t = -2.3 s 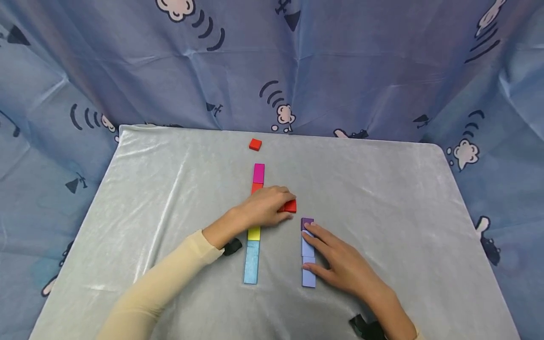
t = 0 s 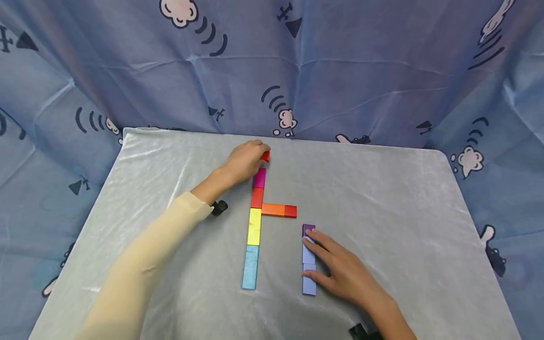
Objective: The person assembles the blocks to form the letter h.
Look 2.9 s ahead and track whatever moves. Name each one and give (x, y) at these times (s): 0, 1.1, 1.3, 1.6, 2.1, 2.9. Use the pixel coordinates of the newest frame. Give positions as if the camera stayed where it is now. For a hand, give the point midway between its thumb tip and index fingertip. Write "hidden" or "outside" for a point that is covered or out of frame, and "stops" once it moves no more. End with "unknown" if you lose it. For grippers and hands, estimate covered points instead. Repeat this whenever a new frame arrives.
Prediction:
small red block: (265, 157) (308, 215) stops
left hand: (276, 158) (318, 215) stops

